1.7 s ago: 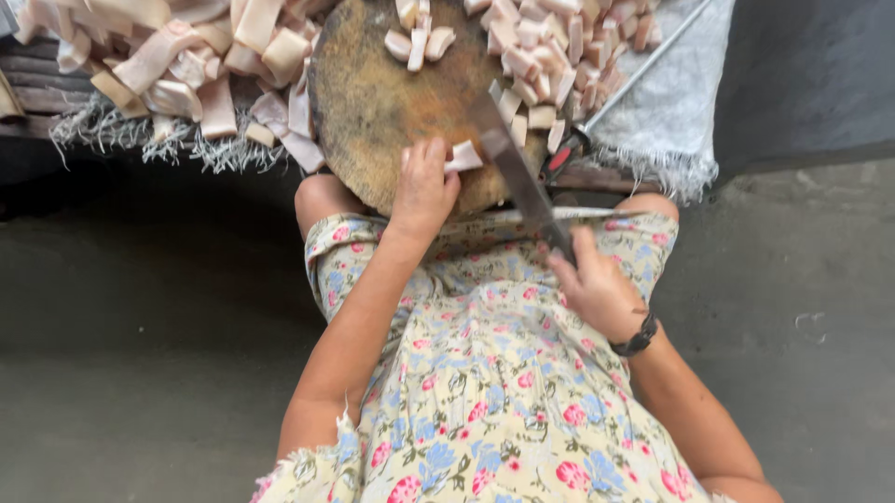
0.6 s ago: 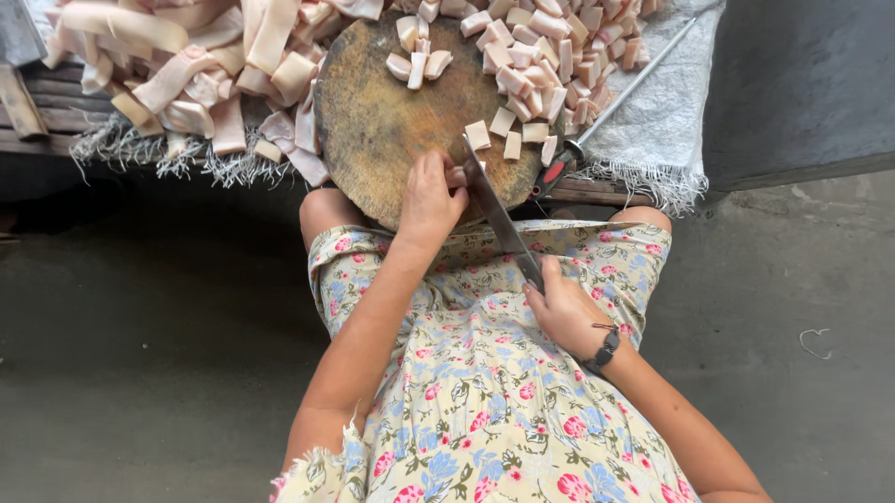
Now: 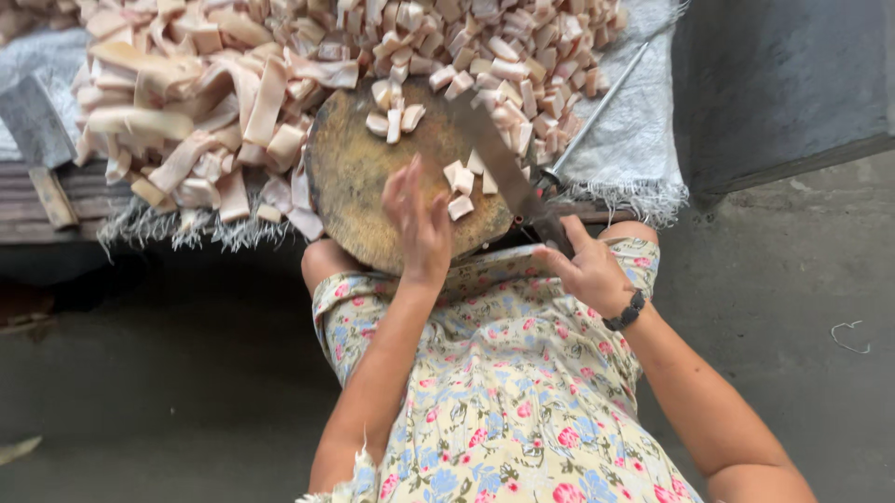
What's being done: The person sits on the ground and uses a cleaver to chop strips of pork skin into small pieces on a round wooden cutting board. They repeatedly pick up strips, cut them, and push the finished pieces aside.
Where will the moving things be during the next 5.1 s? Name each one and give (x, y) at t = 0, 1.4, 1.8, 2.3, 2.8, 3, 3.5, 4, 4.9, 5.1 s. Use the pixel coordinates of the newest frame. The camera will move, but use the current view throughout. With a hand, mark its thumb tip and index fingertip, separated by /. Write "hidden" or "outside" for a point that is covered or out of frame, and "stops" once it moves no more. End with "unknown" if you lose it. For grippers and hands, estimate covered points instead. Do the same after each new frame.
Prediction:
steel cleaver with black handle: (509, 175) outside outside outside (539, 18) (474, 117) (422, 172) (512, 185) (519, 212) (523, 224)
long thick pork skin strip: hidden hidden hidden hidden hidden hidden (288, 68) (389, 163) (399, 149) (421, 153)
flat pale pork skin strip: hidden hidden hidden hidden hidden hidden hidden (374, 195) (317, 141) (317, 141)
curled pink pork skin strip: hidden hidden hidden hidden hidden hidden hidden (441, 176) (335, 98) (335, 98)
left hand: (443, 196)/(420, 162) outside outside outside unknown
right hand: (540, 251)/(550, 232) outside outside outside (551, 117)/(556, 102) (502, 192)/(504, 184) (462, 218)/(470, 217) (534, 243)/(538, 236) (544, 287)/(542, 262) (554, 279)/(542, 272)

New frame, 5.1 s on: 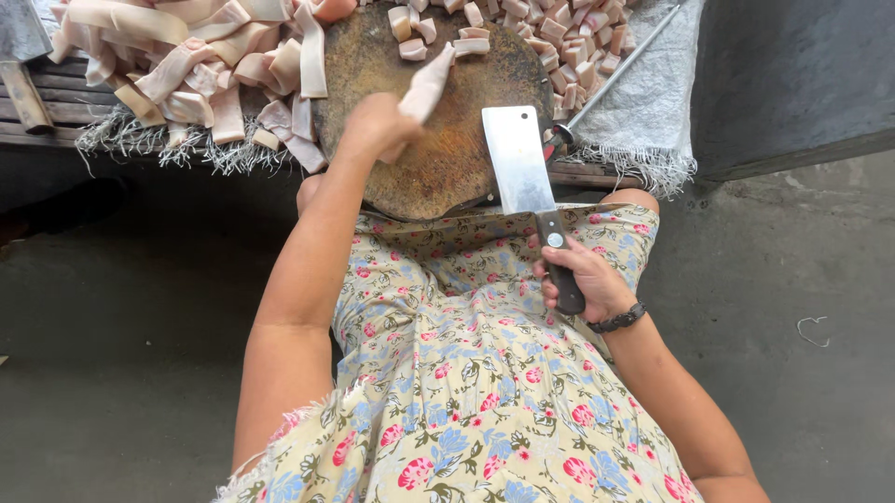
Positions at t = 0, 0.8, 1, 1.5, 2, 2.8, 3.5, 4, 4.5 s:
steel cleaver with black handle: (526, 184) (530, 150) (549, 128) (528, 146) (540, 129) (521, 160) (533, 130) (520, 126) (505, 133)
long thick pork skin strip: (424, 89) (445, 168) (449, 167) (445, 173) (447, 173) (442, 171) (446, 158) (440, 156) (437, 155)
left hand: (414, 139)/(400, 116) (433, 175)/(417, 186) (438, 177)/(421, 183) (438, 182)/(424, 184) (443, 179)/(429, 180) (451, 174)/(427, 162) (432, 182)/(428, 147) (426, 181)/(421, 145) (428, 177)/(421, 146)
right hand: (550, 246)/(537, 237) (562, 243)/(575, 220) (557, 241)/(576, 224) (552, 249)/(568, 229) (549, 243)/(564, 228) (551, 245)/(564, 236) (544, 236)/(557, 221) (536, 234)/(553, 217) (529, 233)/(546, 217)

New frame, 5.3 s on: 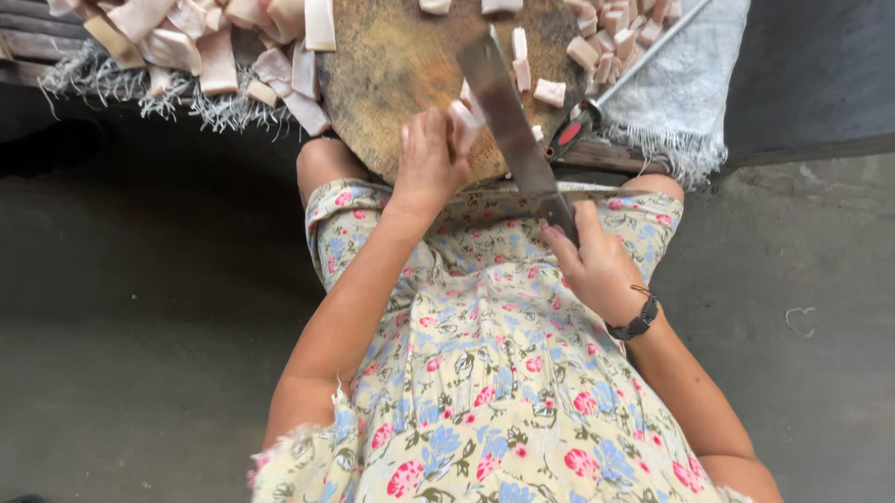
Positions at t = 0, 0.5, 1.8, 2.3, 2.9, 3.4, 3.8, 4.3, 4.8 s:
steel cleaver with black handle: (517, 142) (542, 131) (524, 117) (503, 175) (493, 169) (524, 179) (523, 134) (503, 169) (489, 180)
long thick pork skin strip: (461, 126) (471, 120) (458, 146) (454, 149) (460, 151) (468, 156) (464, 148) (458, 155) (454, 155)
left hand: (457, 156)/(447, 124) (470, 144)/(458, 112) (453, 167)/(442, 153) (450, 166)/(434, 151) (459, 171)/(444, 152) (456, 164)/(457, 153) (460, 168)/(449, 153) (462, 167)/(447, 149) (439, 173)/(422, 152)
right hand: (552, 235)/(570, 224) (568, 231)/(580, 216) (556, 229)/(572, 207) (539, 248)/(556, 240) (522, 242)/(544, 228) (552, 253)/(560, 248) (549, 232)/(563, 216) (539, 243)/(553, 223) (527, 253)/(543, 232)

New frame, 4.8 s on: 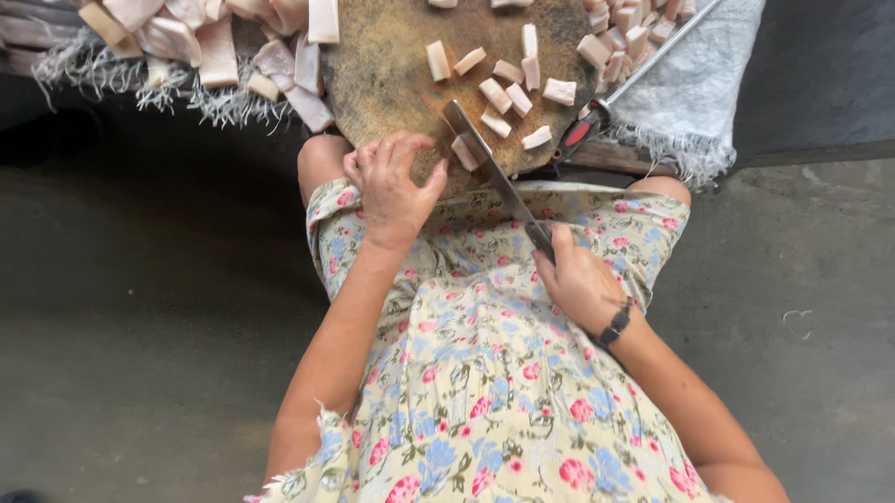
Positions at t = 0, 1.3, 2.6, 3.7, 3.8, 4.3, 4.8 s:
steel cleaver with black handle: (499, 179) outside (494, 158) (493, 176) (503, 186) (539, 137) (550, 141)
flat pale pork skin strip: (323, 18) (334, 1) (426, 153) (372, 94) (332, 56) (392, 56) (392, 56)
flat pink pork skin strip: hidden hidden (432, 61) (432, 61) (432, 61) (436, 69) (482, 89)
left hand: (448, 170)/(431, 148) (341, 40)/(318, 44) (416, 168)/(407, 171) (342, 95)/(346, 95) (327, 72)/(328, 67) (457, 136)/(448, 104) (466, 108)/(464, 96)
right hand: (536, 254)/(554, 233) (601, 90)/(620, 73) (541, 249)/(547, 229) (534, 257)/(549, 245) (546, 267)/(551, 250) (559, 231)/(572, 212) (571, 227)/(572, 234)

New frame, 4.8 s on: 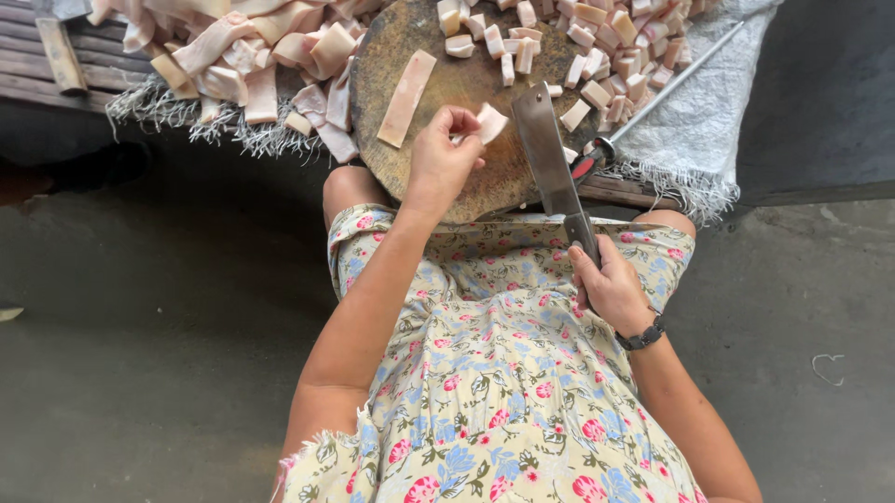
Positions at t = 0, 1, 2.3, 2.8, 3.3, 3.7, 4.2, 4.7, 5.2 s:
steel cleaver with black handle: (552, 170) (570, 191) (538, 209) (528, 206) (516, 208) (582, 168) (572, 174) (539, 204) (523, 213)
flat pale pork skin strip: (406, 98) (406, 98) (406, 98) (406, 98) (416, 88) (479, 116) (487, 162) (487, 163) (472, 175)
flat pink pork skin strip: (487, 124) (510, 175) (505, 174) (509, 170) (509, 170) hidden hidden hidden hidden
left hand: (473, 140)/(471, 129) (484, 187)/(485, 182) (481, 176)/(473, 169) (475, 180)/(460, 176) (426, 123)/(407, 92) (456, 138)/(461, 121) (455, 174)/(457, 151) (456, 178)/(454, 159) (458, 175)/(452, 157)
right hand: (573, 252)/(575, 258) (602, 282)/(614, 268) (574, 282)/(591, 262) (563, 290)/(575, 278) (562, 285)/(571, 265) (593, 251)/(599, 247) (586, 272)/(603, 254) (570, 274)/(588, 254) (557, 282)/(571, 261)

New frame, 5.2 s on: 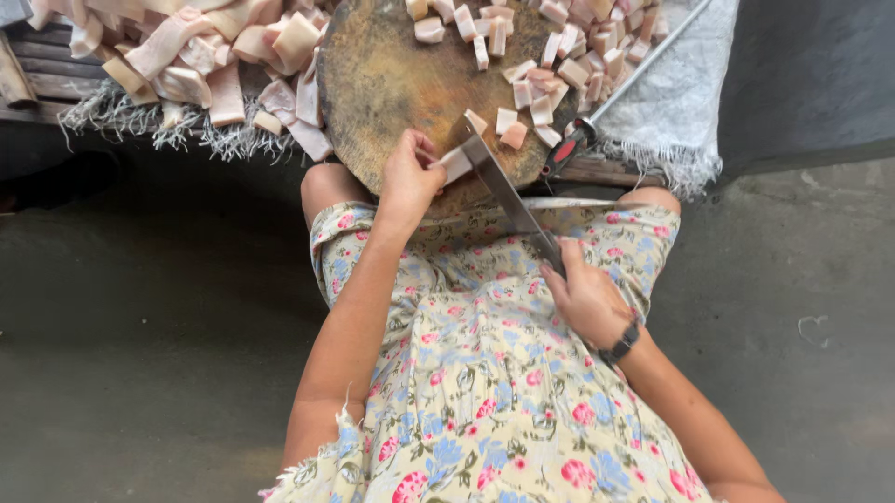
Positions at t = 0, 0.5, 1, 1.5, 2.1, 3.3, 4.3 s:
steel cleaver with black handle: (509, 200) (507, 184) (485, 200) (499, 163) (567, 115) (548, 136) (541, 145)
folded thick pork skin strip: (296, 42) (296, 42) (296, 42) (296, 42) (301, 33) (475, 160) (465, 146)
left hand: (441, 165)/(434, 147) (448, 163)/(429, 148) (433, 172)/(415, 162) (368, 99)/(362, 94) (308, 51)/(292, 35) (460, 173)/(439, 152) (448, 162)/(438, 156)
right hand: (546, 267)/(560, 245) (546, 270)/(556, 252) (530, 269)/(542, 250) (546, 248)/(556, 231) (591, 209)/(602, 200) (575, 242)/(581, 226) (570, 248)/(584, 230)

